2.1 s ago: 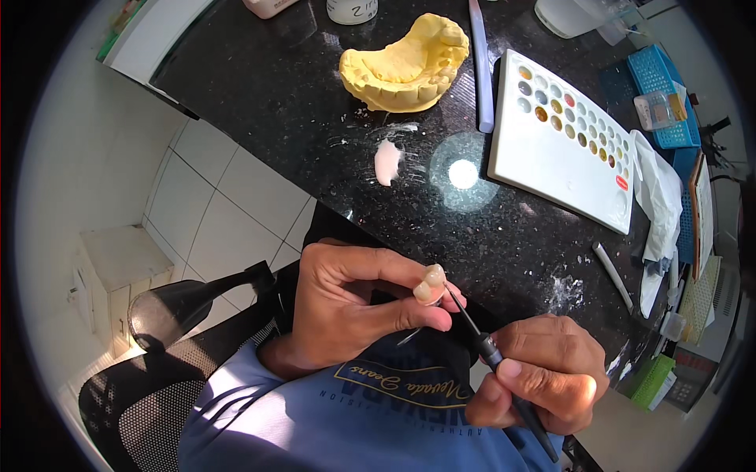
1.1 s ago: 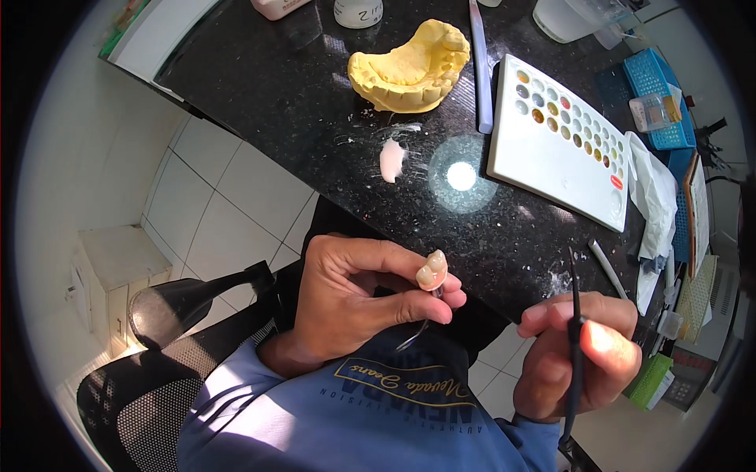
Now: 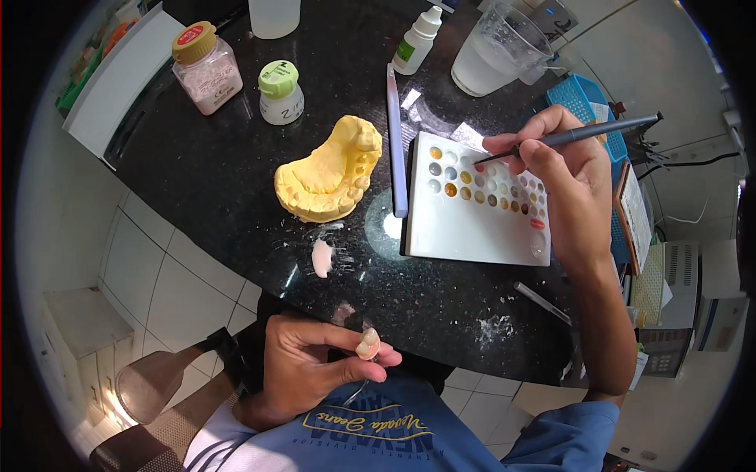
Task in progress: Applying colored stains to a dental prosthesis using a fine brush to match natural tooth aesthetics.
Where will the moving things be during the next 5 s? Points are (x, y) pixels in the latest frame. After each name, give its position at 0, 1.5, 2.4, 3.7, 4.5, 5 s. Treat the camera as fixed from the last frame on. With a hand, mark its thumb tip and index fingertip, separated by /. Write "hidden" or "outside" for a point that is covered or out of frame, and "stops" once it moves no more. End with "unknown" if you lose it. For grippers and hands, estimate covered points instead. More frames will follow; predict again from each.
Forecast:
dental prosthesis on metal forceps: (369, 346) (359, 325) (363, 327) (350, 361) (346, 365) (331, 376)
fine dark-handled brush: (567, 137) (454, 396) (442, 389) (551, 141) (549, 134) (568, 139)
left hand: (380, 371)/(379, 349) (382, 361)/(367, 343) (384, 366)/(382, 340) (373, 384)/(376, 370) (359, 366)/(379, 368) (349, 372)/(368, 386)
right hand: (531, 141)/(525, 140) (434, 399)/(459, 383) (430, 385)/(446, 383) (509, 150)/(503, 161) (511, 143)/(505, 165) (527, 146)/(522, 158)

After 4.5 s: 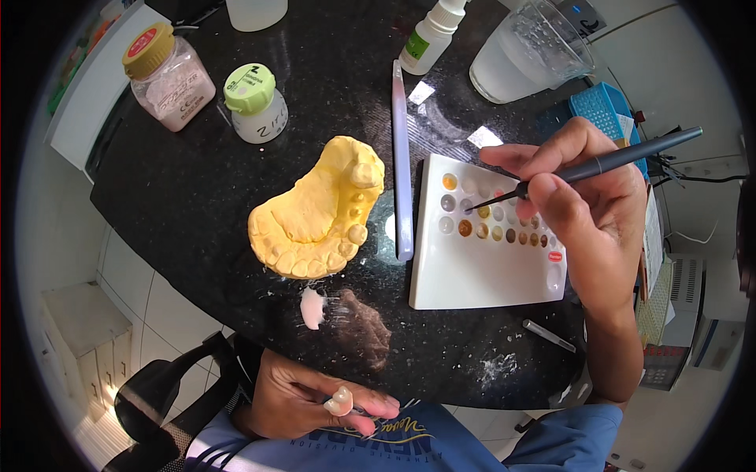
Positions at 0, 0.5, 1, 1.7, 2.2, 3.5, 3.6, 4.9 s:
dental prosthesis on metal forceps: (340, 402) (325, 412) (326, 412) (343, 382) (355, 360) (364, 365) stops
fine dark-handled brush: (587, 169) (602, 170) (602, 170) (619, 188) (456, 446) (427, 445) stops
left hand: (354, 404)/(375, 405) (344, 411)/(364, 420) (356, 406)/(376, 412) unknown
right hand: (541, 176)/(530, 199) (555, 174)/(547, 185) (551, 176)/(544, 182) (581, 190)/(572, 194) (430, 447)/(464, 433) (392, 448)/(423, 439) (393, 448)/(422, 438) (414, 444)/(425, 442)

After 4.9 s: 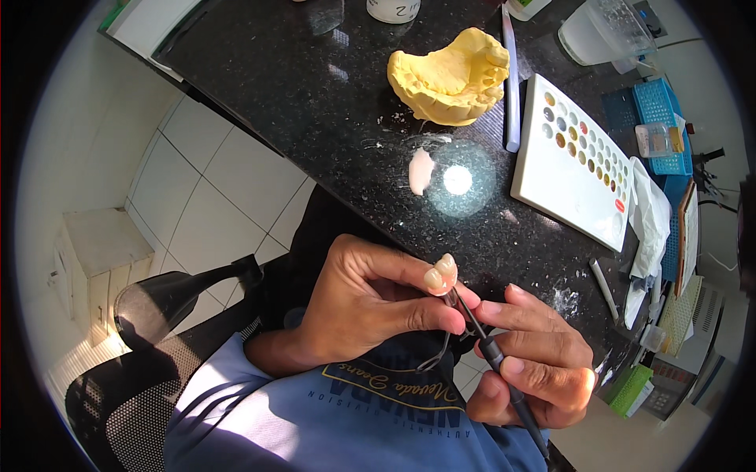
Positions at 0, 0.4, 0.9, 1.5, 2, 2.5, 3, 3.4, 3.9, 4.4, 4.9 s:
dental prosthesis on metal forceps: (442, 276) (442, 277) (444, 280) (440, 281) (438, 282) (433, 280) (408, 294) (402, 321) (403, 323) (388, 316) (386, 314)
fine dark-handled brush: (502, 371) (504, 369) (507, 368) (506, 366) (507, 368) (555, 356) (686, 165) (644, 116) (645, 117) (663, 129) (661, 132)
left hand: (453, 328)/(456, 300) (453, 328)/(454, 300) (452, 330)/(455, 302) (449, 331)/(454, 300) (446, 332)/(447, 301) (447, 327)/(451, 301) (432, 328)/(434, 309) (417, 318)/(430, 327) (416, 323)/(430, 333) (415, 312)/(422, 329) (401, 309)/(415, 323)
right hand: (481, 375)/(510, 362) (484, 376)/(514, 359) (487, 375)/(516, 358) (486, 375)/(515, 357) (487, 373)/(516, 351) (518, 377)/(571, 340) (665, 147)/(654, 150) (611, 113)/(602, 122) (618, 113)/(609, 125) (631, 124)/(628, 130) (625, 130)/(624, 134)

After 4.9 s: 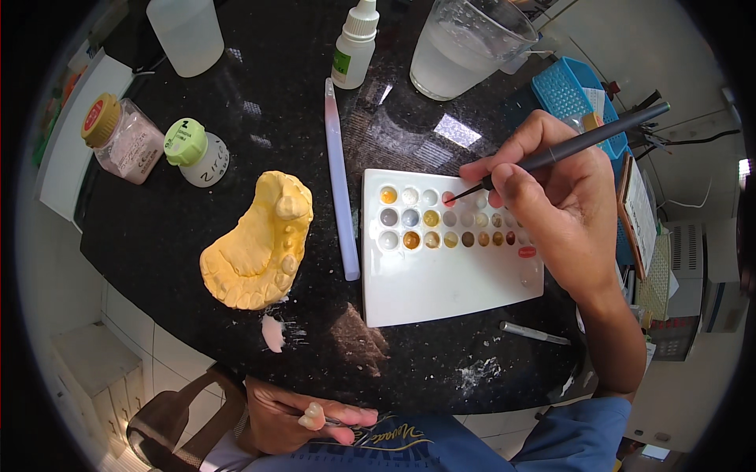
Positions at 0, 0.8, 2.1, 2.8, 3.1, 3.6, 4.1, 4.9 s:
dental prosthesis on metal forceps: (313, 418) (339, 391) (337, 384) (343, 384) (342, 384) (345, 385) (344, 385) (339, 382)
fine dark-handled brush: (559, 151) (530, 444) (405, 462) (406, 459) (404, 460) (405, 462) (402, 461) (507, 441)
left hand: (320, 414)/(344, 415) (364, 422)/(358, 403) (364, 416)/(356, 396) stops
right hand: (508, 170)/(507, 176) (521, 471)/(546, 427) (393, 457)/(406, 459) (392, 457)/(406, 461) (391, 458)/(404, 463) (389, 459)/(401, 462) (385, 458)/(393, 463) (475, 448)/(508, 426)

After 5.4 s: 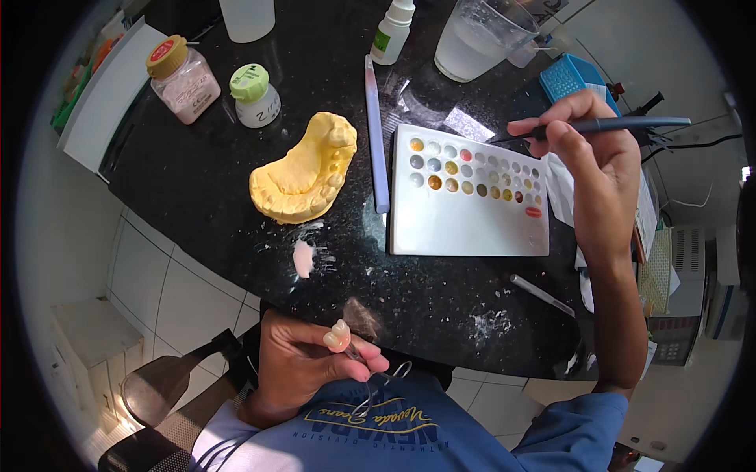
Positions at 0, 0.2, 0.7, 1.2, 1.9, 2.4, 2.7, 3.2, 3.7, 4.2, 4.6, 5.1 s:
dental prosthesis on metal forceps: (339, 337) (335, 351) (330, 356) (362, 325) (368, 315) (370, 317) (370, 318) (369, 319) stops
fine dark-handled brush: (593, 126) (558, 106) (557, 113) (604, 330) (436, 398) (433, 398) (431, 398) (433, 399) (429, 399) stops
left hand: (362, 371)/(351, 344) (360, 367)/(353, 360) (359, 381)/(347, 371) (376, 374)/(377, 348) stops
right hand: (556, 124)/(548, 127) (519, 118)/(515, 123) (520, 130)/(512, 133) (599, 345)/(605, 297) (405, 397)/(438, 393) (419, 396)/(437, 395) (418, 396)/(435, 395) (418, 396)/(435, 394) (416, 395)/(426, 395) stops

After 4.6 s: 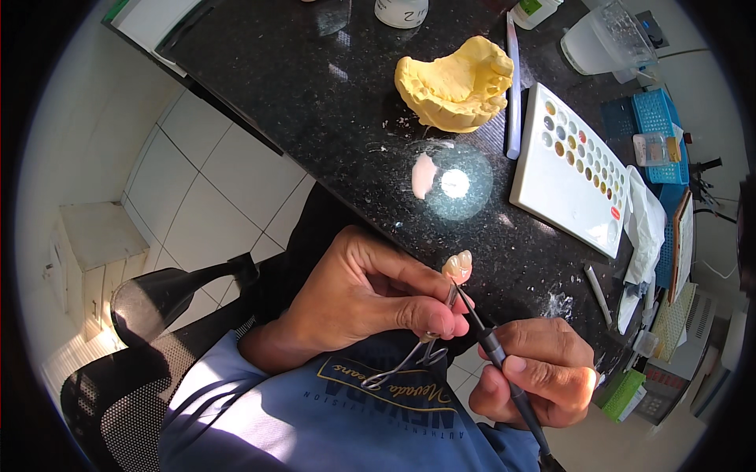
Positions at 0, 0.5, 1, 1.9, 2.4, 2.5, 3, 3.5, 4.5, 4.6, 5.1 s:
dental prosthesis on metal forceps: (457, 269) (457, 270) (457, 270) (454, 268) (453, 269) (455, 269) (452, 270) (452, 271) (443, 279) (440, 279) (404, 311)
fine dark-handled brush: (504, 368) (503, 368) (504, 370) (505, 368) (506, 368) (508, 368) (507, 369) (509, 368) (623, 343) (651, 316) (657, 129)
left hand: (452, 330)/(459, 300) (454, 332)/(461, 302) (451, 330)/(458, 305) (448, 327)/(454, 306) (441, 324)/(453, 300) (442, 324)/(455, 301) (441, 323)/(451, 306) (442, 326)/(452, 304) (437, 329)/(455, 291) (435, 327)/(454, 288) (419, 324)/(429, 325)
right hand: (482, 366)/(514, 360) (479, 363)/(511, 362) (479, 366)/(511, 365) (479, 365)/(515, 361) (483, 366)/(515, 363) (484, 366)/(516, 362) (485, 367)/(517, 361) (486, 368)/(518, 361) (581, 362)/(626, 327) (634, 311)/(654, 275) (625, 129)/(619, 130)

